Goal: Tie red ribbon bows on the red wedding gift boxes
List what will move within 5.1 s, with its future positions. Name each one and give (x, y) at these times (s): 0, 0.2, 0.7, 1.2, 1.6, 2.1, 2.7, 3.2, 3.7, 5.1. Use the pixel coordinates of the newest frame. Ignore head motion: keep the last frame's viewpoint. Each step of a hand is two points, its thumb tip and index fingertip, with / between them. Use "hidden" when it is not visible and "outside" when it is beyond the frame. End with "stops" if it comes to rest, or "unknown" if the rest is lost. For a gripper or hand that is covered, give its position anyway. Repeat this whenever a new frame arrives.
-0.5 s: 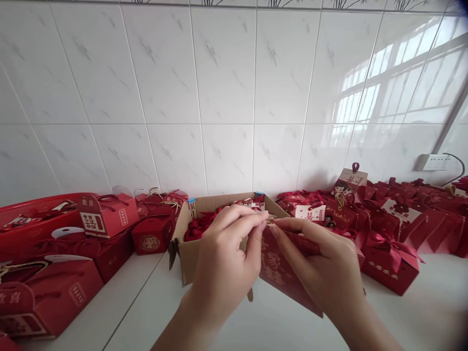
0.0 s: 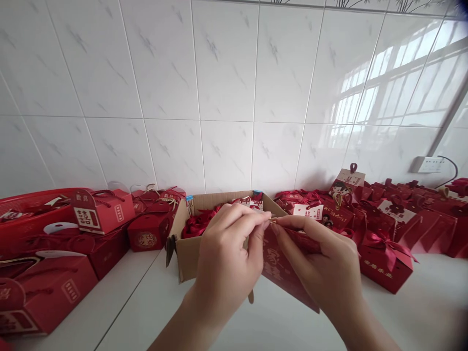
red patterned gift box with gold characters: (285, 268) (286, 270) (281, 280) (290, 270) (285, 265) (272, 263) (279, 259) (298, 255) (297, 260) (296, 249)
tan strap handle: (251, 294) (250, 295) (252, 293) (258, 297) (262, 291) (289, 291) (298, 285) (284, 274) (276, 264) (292, 254)
left hand: (263, 223)/(275, 220) (264, 222)/(275, 220) (263, 221)/(276, 219) (269, 226)/(279, 221) (268, 248)/(277, 251) (271, 256)/(286, 261) (277, 251)/(284, 253) (264, 249)/(281, 256) (270, 234)/(286, 239) (294, 254)/(257, 197)
right hand: (279, 230)/(277, 231) (277, 232)/(277, 233) (275, 238)/(274, 242) (284, 232)/(283, 232) (286, 253)/(284, 258) (292, 261)/(287, 264) (291, 251)/(290, 256) (300, 230)/(296, 229) (305, 230)/(298, 238) (304, 221)/(321, 226)

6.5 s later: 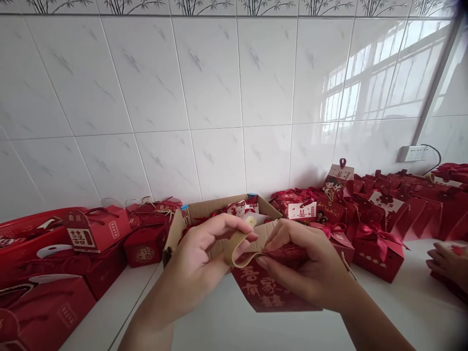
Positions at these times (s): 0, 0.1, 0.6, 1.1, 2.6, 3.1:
red patterned gift box with gold characters: (276, 278) (275, 278) (270, 263) (266, 251) (265, 233) (269, 233)
tan strap handle: (237, 252) (240, 257) (241, 251) (240, 261) (253, 273) (254, 277)
left hand: (247, 245)/(252, 237) (254, 250)/(259, 247) (256, 244)/(260, 235) (260, 256)/(269, 250) (271, 277)/(279, 254) (275, 270)/(272, 259)
right hand: (264, 261)/(276, 262) (265, 260)/(277, 262) (268, 263)/(280, 267) (273, 269)/(277, 280) (288, 254)/(275, 268) (284, 252)/(273, 262)

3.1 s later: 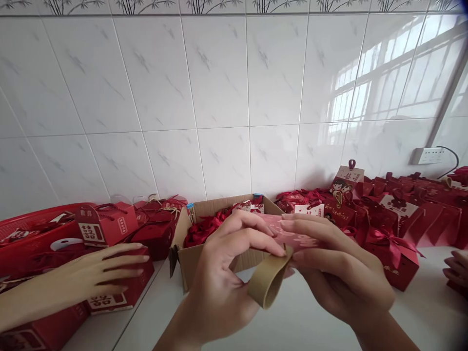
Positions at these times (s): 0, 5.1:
red patterned gift box with gold characters: (284, 234) (442, 251)
left hand: (290, 273)/(289, 261) (221, 209)/(218, 205)
right hand: (299, 255)/(290, 265) (309, 328)/(305, 334)

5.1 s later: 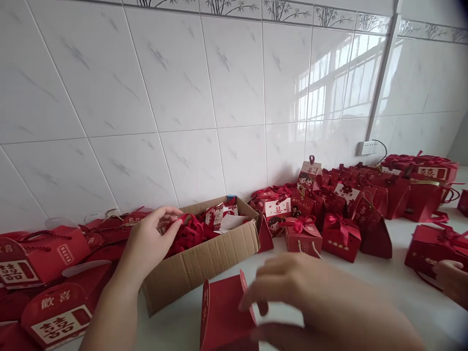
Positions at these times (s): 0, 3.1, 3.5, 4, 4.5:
small plain red gift box: (228, 314) (229, 327) stops
left hand: (183, 222)/(182, 217) (197, 344)/outside (210, 319)/(211, 316) (235, 299)/(221, 303) (235, 292)/(223, 307)
right hand: (256, 333)/(256, 338) (264, 230)/(268, 239) (268, 277)/(276, 296) (264, 284)/(273, 300) (256, 293)/(271, 305)

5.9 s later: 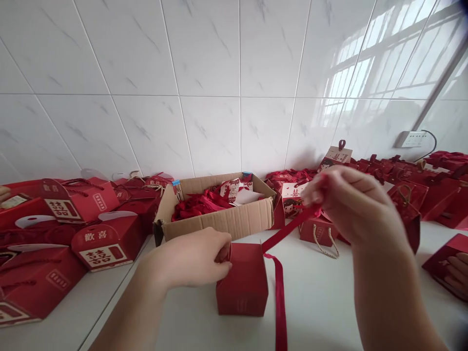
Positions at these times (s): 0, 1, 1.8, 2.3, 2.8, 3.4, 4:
red satin ribbon: (273, 252) (278, 280) (277, 278) (250, 247) (242, 247) stops
left hand: (227, 263)/(218, 266) (230, 247)/(231, 229) (221, 243)/(220, 247) (188, 180)/(184, 183) (155, 176)/(159, 176) (148, 173)/(150, 176) (179, 185)/(179, 162)
right hand: (329, 178)/(322, 190) (235, 234)/(251, 241) (233, 234)/(251, 241) (289, 257)/(283, 258) (275, 256)/(274, 252) (282, 235)/(312, 241) (307, 169)/(277, 191)

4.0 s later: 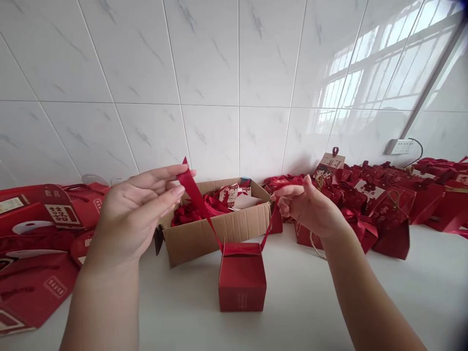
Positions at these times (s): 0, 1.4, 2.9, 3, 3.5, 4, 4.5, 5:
small plain red gift box: (242, 278) (242, 278) (246, 276) (246, 275) (245, 276) (249, 299) (247, 303) (247, 303)
red satin ribbon: (242, 250) (239, 250) (243, 249) (243, 248) (243, 249) (245, 264) (250, 217) (249, 223)
left hand: (185, 190)/(186, 170) (213, 189)/(210, 178) (205, 184)/(200, 180) (206, 184)/(201, 179) (202, 182)/(194, 179) (206, 186)/(198, 182) (244, 210)/(233, 200) (251, 217)/(245, 210)
right hand: (301, 176)/(275, 196) (284, 193)/(276, 185) (285, 188)/(281, 181) (284, 188)/(285, 178) (288, 187)/(290, 179) (292, 190)/(293, 182) (270, 209)/(263, 201) (259, 213)/(243, 214)

